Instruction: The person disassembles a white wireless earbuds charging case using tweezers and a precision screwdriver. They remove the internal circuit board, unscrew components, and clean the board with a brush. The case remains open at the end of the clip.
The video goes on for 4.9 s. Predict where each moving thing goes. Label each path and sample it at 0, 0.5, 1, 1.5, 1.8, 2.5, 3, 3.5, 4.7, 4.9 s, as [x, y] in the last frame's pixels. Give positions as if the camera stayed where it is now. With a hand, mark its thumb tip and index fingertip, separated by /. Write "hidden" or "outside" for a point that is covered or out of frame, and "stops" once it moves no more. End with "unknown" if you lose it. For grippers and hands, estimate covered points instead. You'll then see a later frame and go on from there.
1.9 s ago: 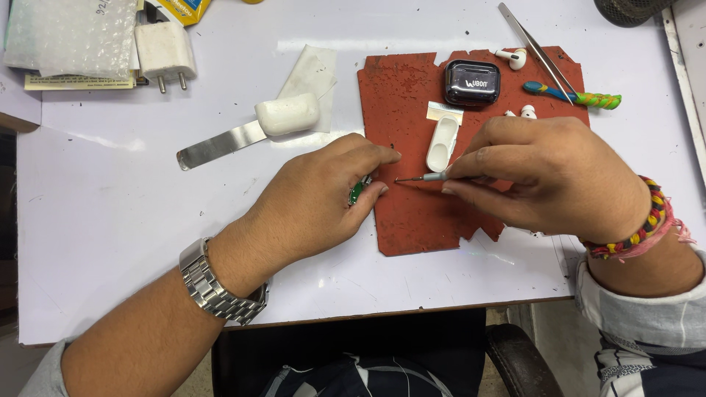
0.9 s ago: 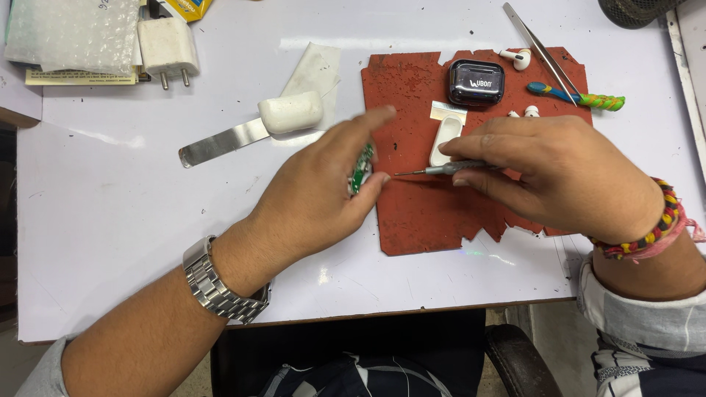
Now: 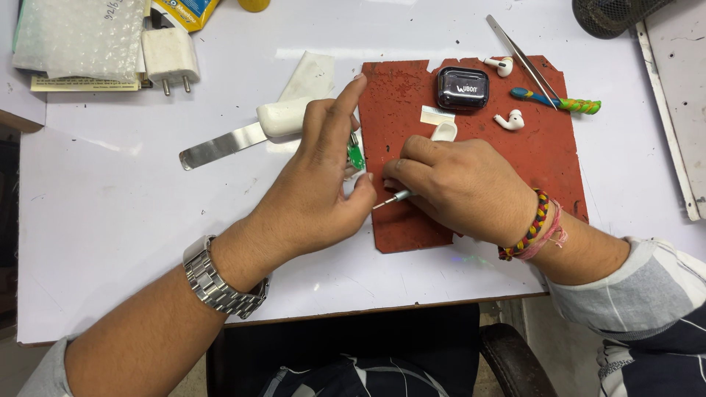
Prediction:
white case insert with green circuit board: [353, 153] [364, 143] [382, 170] [383, 172] [378, 168] [376, 171] [371, 161] [338, 127] [379, 171] [378, 172]
silver precision screwdriver: [404, 195] [405, 186] [451, 178] [459, 184] [468, 189] [464, 191] [474, 171] [404, 217] [450, 204] [455, 209]
left hand: [363, 180]/[360, 72] [376, 177]/[363, 70] [400, 202]/[397, 104] [409, 207]/[400, 109] [403, 204]/[394, 109] [396, 202]/[393, 146] [397, 190]/[384, 134] [377, 150]/[342, 88] [400, 201]/[395, 124] [402, 201]/[396, 126]
right hand: [402, 189]/[391, 175] [406, 188]/[399, 167] [409, 176]/[418, 165] [411, 184]/[414, 170] [417, 182]/[410, 171] [416, 194]/[405, 174] [421, 171]/[418, 145] [399, 201]/[379, 182] [406, 183]/[412, 170] [407, 186]/[411, 173]

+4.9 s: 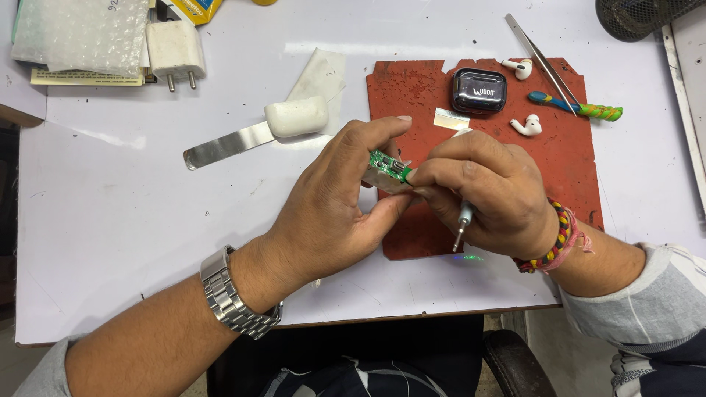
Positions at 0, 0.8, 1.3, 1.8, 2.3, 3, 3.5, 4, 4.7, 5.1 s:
white case insert with green circuit board: [387, 173] [386, 176] [386, 176] [382, 166] [376, 169] [377, 172] [381, 176] [382, 180] [374, 182] [375, 183]
silver precision screwdriver: [466, 214] [487, 192] [488, 188] [477, 104] [503, 78] [536, 133] [522, 137] [518, 143] [480, 160] [480, 169]
left hand: [411, 204]/[408, 127] [405, 211]/[407, 138] [408, 211]/[408, 138] [404, 195]/[399, 126] [392, 199]/[393, 136] [390, 203]/[393, 151] [389, 208]/[395, 154] [389, 209]/[399, 157] [395, 204]/[386, 169] [395, 205]/[386, 170]
right hand: [416, 188]/[421, 175] [430, 201]/[420, 181] [429, 201]/[421, 176] [472, 132]/[463, 62] [521, 86]/[540, 70] [591, 118]/[620, 73] [573, 124]/[607, 73] [558, 143]/[596, 88] [472, 183]/[511, 151] [469, 177]/[505, 150]

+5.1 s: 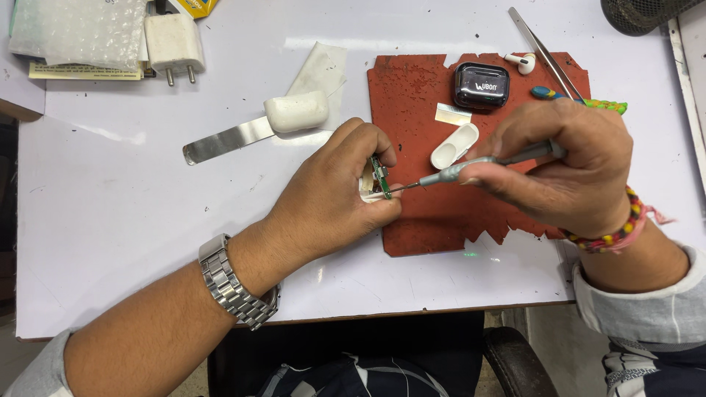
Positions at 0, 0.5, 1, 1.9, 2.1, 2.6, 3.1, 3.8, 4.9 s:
white case insert with green circuit board: [375, 180] [376, 180] [374, 180] [374, 180] [374, 180] [372, 179] [378, 188] [382, 205] [377, 204]
silver precision screwdriver: [481, 165] [482, 165] [478, 165] [474, 169] [477, 168] [474, 175] [497, 156] [499, 161] [476, 180]
left hand: [395, 202]/[386, 167] [395, 205]/[386, 169] [394, 206]/[386, 169] [394, 204]/[385, 169] [391, 205]/[384, 168] [391, 205]/[383, 168] [392, 209]/[392, 167] [390, 235]/[406, 173] [384, 235]/[406, 174]
right hand: [470, 173]/[506, 147] [465, 173]/[501, 138] [464, 173]/[498, 149] [464, 186]/[497, 160] [463, 196]/[487, 154] [459, 191]/[494, 173] [482, 164]/[525, 144] [487, 167]/[535, 151] [477, 196]/[520, 181]

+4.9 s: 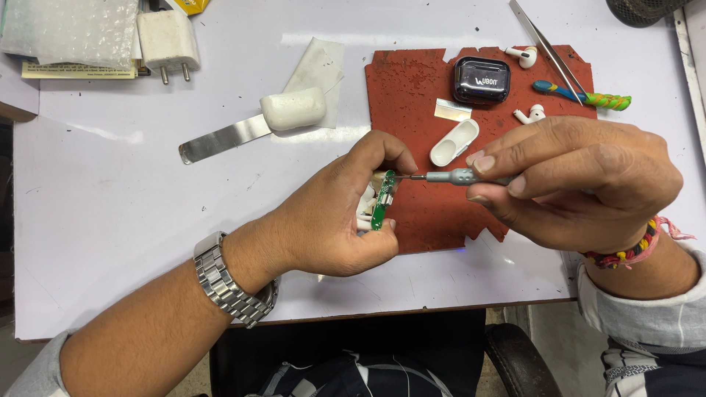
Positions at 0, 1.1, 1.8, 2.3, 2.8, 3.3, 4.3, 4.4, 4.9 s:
white case insert with green circuit board: [377, 201] [372, 191] [342, 154] [378, 164] [378, 194] [375, 205] [400, 141] stops
silver precision screwdriver: [477, 176] [499, 154] [462, 225] [464, 208] [439, 233] stops
white charging case lid: [455, 142] [455, 142] [455, 142] [441, 131] [430, 113] stops
left hand: [384, 232]/[406, 170] [380, 219]/[398, 157] [338, 122]/[376, 136] [356, 164]/[395, 126] [366, 157]/[417, 170] [384, 165]/[423, 172] [381, 143]/[414, 152] [378, 138]/[417, 151] [390, 154]/[418, 163]
right hand: [477, 193]/[521, 176] [493, 155]/[545, 110] [429, 207]/[427, 183] [420, 205]/[419, 159] [415, 204]/[421, 185] [402, 211]/[404, 194] [430, 160]/[443, 152] [433, 153]/[446, 147] [422, 159]/[435, 141]

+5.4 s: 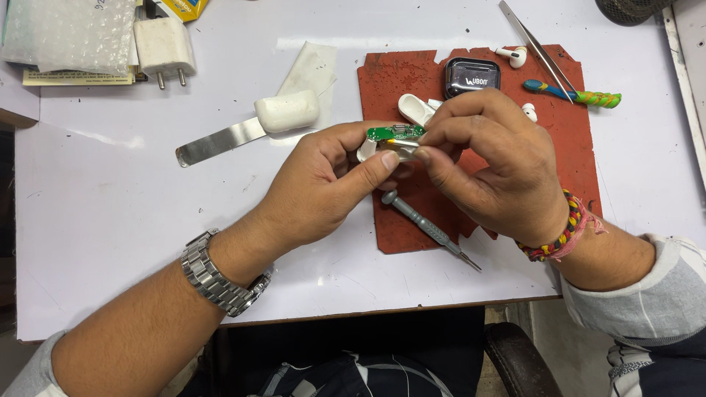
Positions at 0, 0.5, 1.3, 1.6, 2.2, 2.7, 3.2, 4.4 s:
white case insert with green circuit board: [392, 142] [387, 127] [394, 128] [397, 129] [399, 138] [405, 143] [406, 153] [424, 144]
left hand: [390, 160]/[409, 146] [396, 160]/[401, 116] [393, 160]/[406, 121] [392, 161]/[408, 118] [393, 166]/[411, 132] [397, 170]/[402, 124] [392, 171]/[405, 150] [414, 172]/[428, 131]
right hand: [418, 154]/[430, 141] [438, 139]/[447, 135] [451, 141]/[434, 125] [443, 144]/[433, 129] [428, 151]/[436, 129] [421, 158]/[422, 125] [418, 171]/[414, 141] [448, 160]/[457, 117]

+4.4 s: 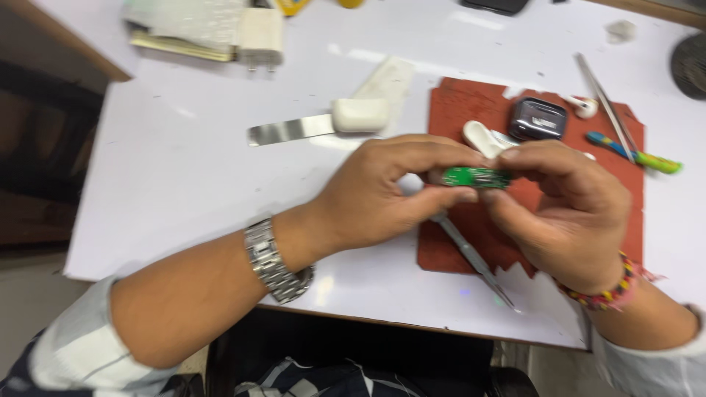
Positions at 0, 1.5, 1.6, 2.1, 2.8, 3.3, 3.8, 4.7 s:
white case insert with green circuit board: [474, 178] [414, 177] [420, 181] [434, 153] [440, 180] [434, 210] [436, 216] [434, 220]
blue, green and yellow brush: [632, 154] [625, 152] [607, 146] [601, 129] [565, 156] [490, 212] [466, 225] [471, 221]
left hand: [460, 202]/[483, 165] [441, 198]/[441, 151] [446, 202]/[449, 149] [451, 170]/[453, 142] [454, 199]/[456, 178] [440, 234]/[441, 207] [438, 233]/[443, 214] [440, 235]/[441, 221]
right hand: [493, 197]/[512, 158] [607, 163]/[622, 148] [611, 157]/[626, 146] [582, 147]/[570, 142] [520, 168]/[540, 140] [522, 235]/[498, 206] [495, 241]/[471, 220] [515, 246]/[486, 221]

